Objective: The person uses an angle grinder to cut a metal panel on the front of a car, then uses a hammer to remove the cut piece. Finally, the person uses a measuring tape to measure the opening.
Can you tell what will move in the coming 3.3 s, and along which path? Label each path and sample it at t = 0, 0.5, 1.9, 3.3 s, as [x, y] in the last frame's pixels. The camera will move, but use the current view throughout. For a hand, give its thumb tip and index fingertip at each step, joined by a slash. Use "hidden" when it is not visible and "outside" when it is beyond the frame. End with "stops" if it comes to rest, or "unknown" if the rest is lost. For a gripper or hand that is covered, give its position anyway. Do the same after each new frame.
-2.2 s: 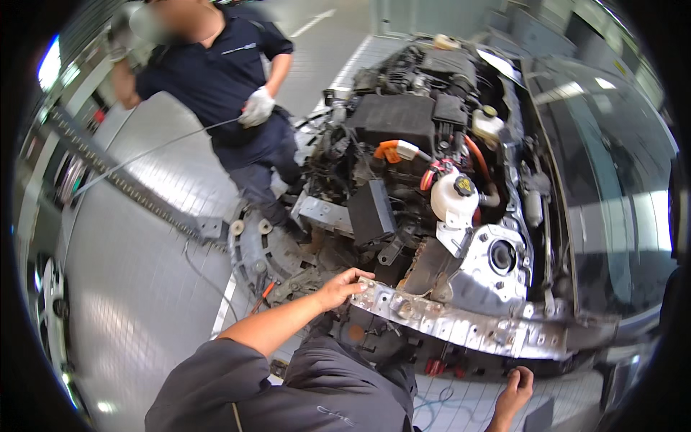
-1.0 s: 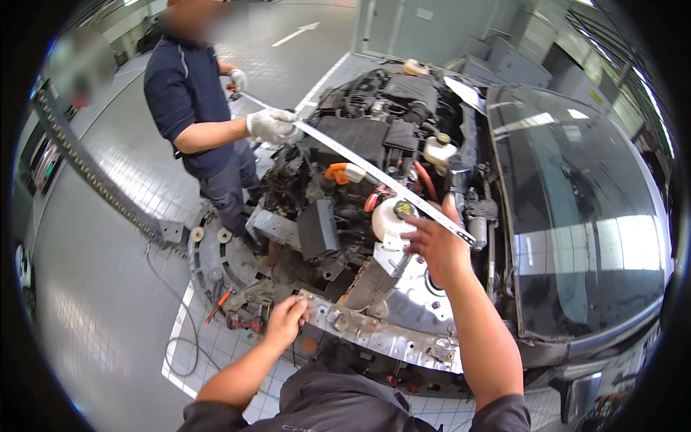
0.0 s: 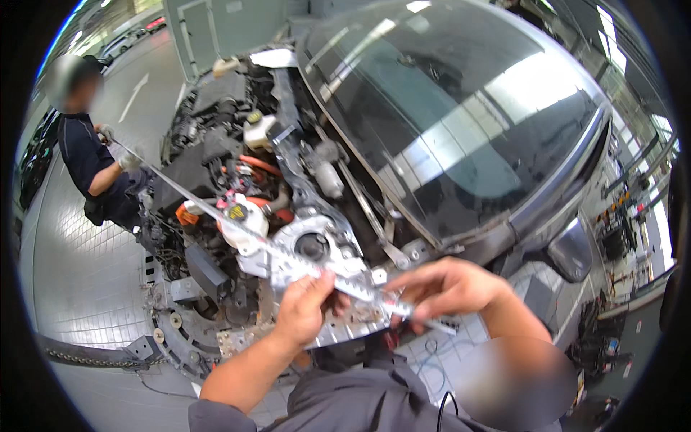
white measuring tape: [259, 241] [315, 229] [324, 163] [550, 89]
left hand: [325, 270]/[343, 288] [402, 240]/[412, 254] [361, 295]/[367, 297] [361, 319]/[359, 312]
right hand: [420, 311]/[393, 289] [487, 295]/[490, 295] [476, 331]/[479, 340] [628, 153]/[625, 152]

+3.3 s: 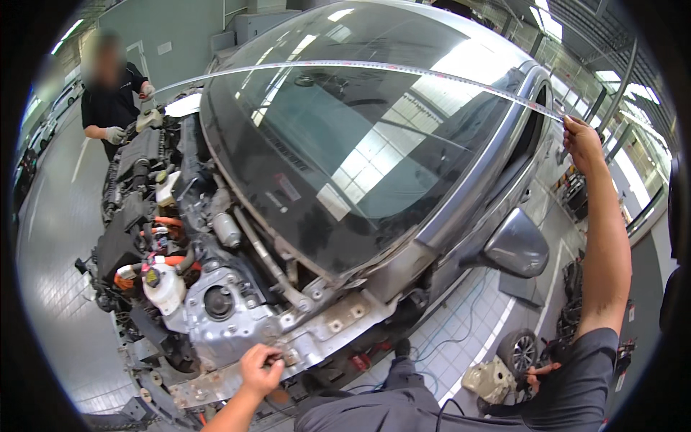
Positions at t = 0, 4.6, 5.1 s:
left hand: [280, 362]/[277, 356] [287, 332]/[280, 333] [284, 338]/[283, 339]

